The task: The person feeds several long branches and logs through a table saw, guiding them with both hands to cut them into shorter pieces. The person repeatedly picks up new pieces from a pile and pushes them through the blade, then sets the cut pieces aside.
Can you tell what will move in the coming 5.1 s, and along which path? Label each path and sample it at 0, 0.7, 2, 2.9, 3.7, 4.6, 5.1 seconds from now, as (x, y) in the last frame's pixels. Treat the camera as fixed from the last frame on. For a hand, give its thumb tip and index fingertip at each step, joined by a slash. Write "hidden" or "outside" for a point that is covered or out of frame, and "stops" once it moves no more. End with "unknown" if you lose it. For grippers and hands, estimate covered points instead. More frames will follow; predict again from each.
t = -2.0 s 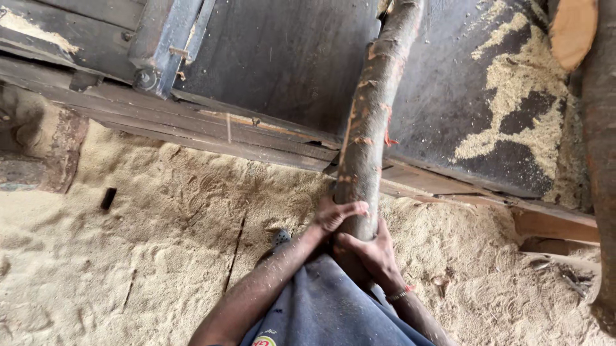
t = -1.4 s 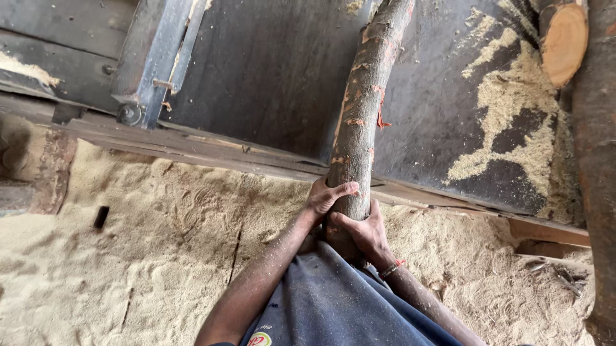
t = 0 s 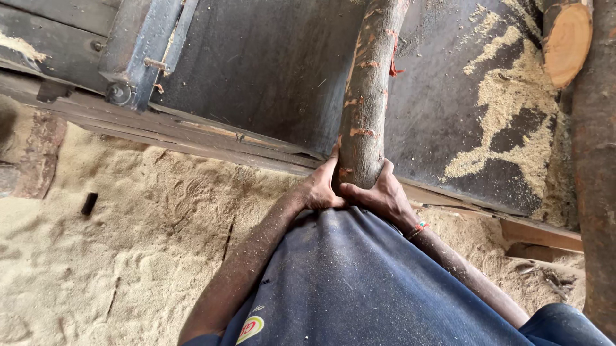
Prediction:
thick grey-barked log: (368, 88) (369, 72) (378, 37) (393, 7) (393, 7) hidden hidden
log with slanted oval cut end: (566, 37) (566, 37) (566, 37) (557, 35) (431, 96) (365, 113) (367, 91)
left hand: (344, 201)/(331, 140) (344, 175)/(337, 145) (388, 96)/(345, 73) (360, 138)/(346, 120) (400, 176)/(363, 140) (358, 217)/(322, 178) (358, 183)/(327, 155)
right hand: (344, 188)/(382, 162) (344, 163)/(379, 143) (401, 74)/(387, 85) (538, 48)/(568, 47) (381, 176)/(395, 169) (336, 229)/(343, 222) (340, 199)/(353, 198)

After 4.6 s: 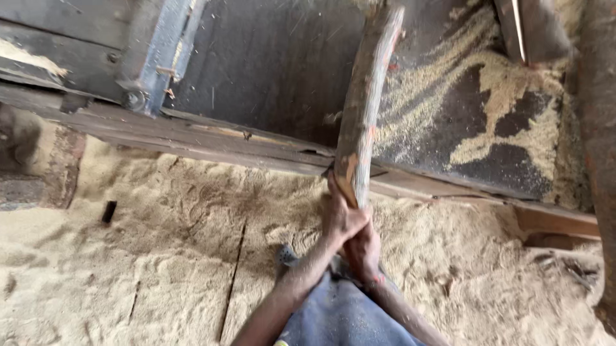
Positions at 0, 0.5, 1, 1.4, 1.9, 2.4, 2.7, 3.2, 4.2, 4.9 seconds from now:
log with slanted oval cut end: (368, 106) (368, 85) (373, 58) (372, 54) (373, 46) (374, 36) (376, 25) hidden hidden hidden
split log with square end: (510, 29) (510, 29) (510, 29) (510, 29) (510, 29) (510, 29) (512, 43) (414, 124) (361, 85) (375, 36)
left hand: (366, 208)/(328, 172) (365, 176)/(332, 150) (375, 133)/(342, 108) (376, 127)/(342, 100) (366, 150)/(350, 112) (374, 96)/(358, 71) (355, 98)/(349, 80) (372, 206)/(371, 193) (349, 165)/(329, 155) (360, 112)/(341, 105)
right hand: (345, 222)/(352, 215) (348, 193)/(361, 191) (349, 153)/(370, 149) (358, 129)/(373, 124) (351, 106)/(376, 110) (376, 81)/(403, 69) (474, 110)/(537, 73) (390, 198)/(374, 188) (343, 207)/(355, 177) (354, 157)/(362, 133)

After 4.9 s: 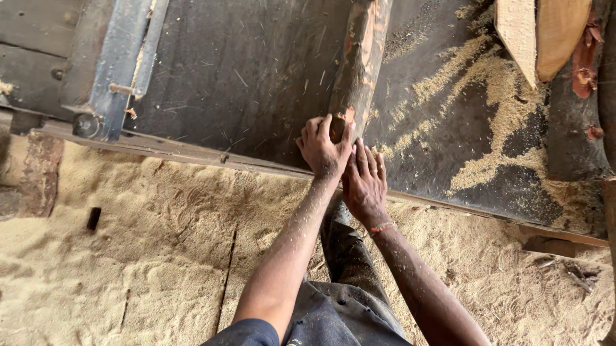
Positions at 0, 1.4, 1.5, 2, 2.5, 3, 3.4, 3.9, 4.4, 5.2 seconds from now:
split log with pointed end: (517, 34) (382, 130) (358, 137) (351, 110) (355, 86) (362, 63) (370, 37) (372, 35) (370, 32) (367, 35)
split log with rounded end and red-streaked bark: (561, 34) (561, 34) (561, 34) (561, 34) (561, 34) (561, 34) (561, 34) (561, 34) (524, 28) (360, 184)
left hand: (351, 126)/(330, 117) (341, 187)/(325, 164) (332, 222)/(315, 195) (332, 201)/(315, 174) (340, 150)/(323, 128) (351, 106)/(332, 83) (356, 71)/(338, 50) (332, 122)/(318, 106) (326, 123)/(318, 112) (330, 241)/(361, 250)
right hand: (344, 174)/(354, 148) (370, 185)/(348, 180) (350, 212)/(328, 206) (342, 189)/(345, 195) (341, 168)/(361, 141) (350, 126)/(370, 100) (354, 92)/(374, 67) (487, 68)/(504, 45) (503, 33)/(508, 31) (343, 298)/(359, 272)

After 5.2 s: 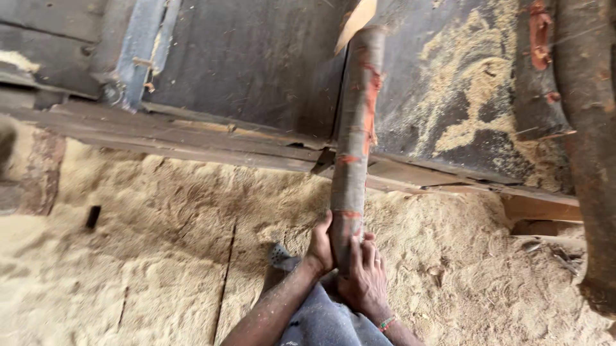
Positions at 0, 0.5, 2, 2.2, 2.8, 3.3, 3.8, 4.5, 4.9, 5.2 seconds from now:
split log with rounded end and red-streaked bark: (355, 149) (346, 128) (342, 97) (344, 91) (345, 78) (348, 61) (351, 50) (357, 33) (359, 25) hidden
left hand: (330, 210)/(359, 217) (317, 180)/(346, 187) (329, 143)/(345, 156) (333, 156)/(322, 158) (335, 151)/(318, 134) (340, 123)/(327, 116) (345, 97)/(332, 92) (345, 69)/(354, 65) (357, 96)/(349, 81) (358, 103)/(351, 86)
right hand: (344, 261)/(358, 232) (337, 232)/(349, 208) (335, 185)/(357, 172) (336, 179)/(348, 163) (339, 147)/(351, 138) (347, 117)/(356, 109) (357, 95)/(359, 89) (358, 49)/(361, 37) (488, 75)/(496, 57) (501, 128)/(546, 106)

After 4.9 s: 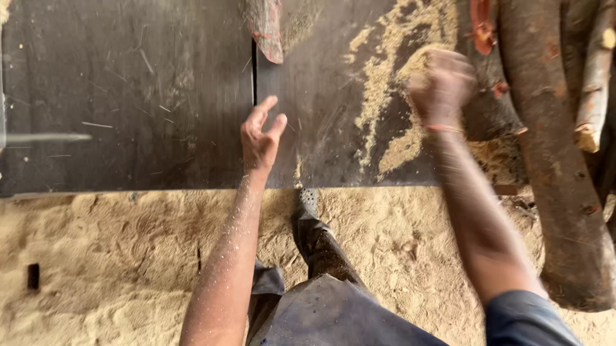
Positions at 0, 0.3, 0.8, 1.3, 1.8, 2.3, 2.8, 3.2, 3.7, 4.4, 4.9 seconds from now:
dark log with red stripped patch: (488, 62) (479, 48) (352, 131) (259, 210) (260, 178) (255, 135) (257, 101) (257, 78) (256, 56) outside outside
left hand: (283, 116)/(272, 96) (286, 122)/(275, 101) (315, 220)/(303, 192) (278, 321)/(254, 283) (274, 255)/(250, 226) (273, 209)/(249, 185) (258, 166)/(247, 158) (247, 131)/(247, 127) (225, 93)/(231, 93) (211, 126)/(213, 124) (283, 181)/(294, 191)
right hand: (430, 64)/(435, 43) (451, 117)/(496, 84) (318, 220)/(359, 194) (277, 329)/(293, 275) (291, 256)/(296, 235) (287, 214)/(294, 198) (289, 172)/(292, 155) (286, 144)/(289, 126) (279, 99)/(282, 83) (571, 140)/(594, 126) (611, 187)/outside

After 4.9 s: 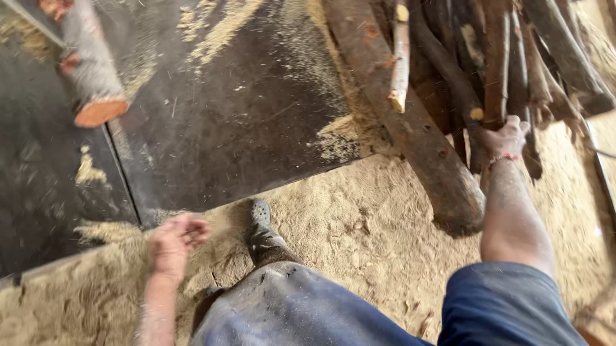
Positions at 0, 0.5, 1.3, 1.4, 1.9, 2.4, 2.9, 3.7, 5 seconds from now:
long thin crooked branch: (497, 53) (430, 69) (79, 307) (72, 307) (27, 323) outside outside outside (120, 165)
left hand: (182, 213)/(197, 218) (312, 242)/(306, 235) outside outside outside outside outside (54, 343)/(8, 310) (205, 234)/(230, 233)
right hand: (472, 125)/(508, 123) (428, 141)/(438, 122) outside outside/(163, 330) (145, 174)/(168, 154) (129, 157)/(152, 136) (113, 107)/(137, 99) outside/(15, 229) (200, 209)/(213, 193)

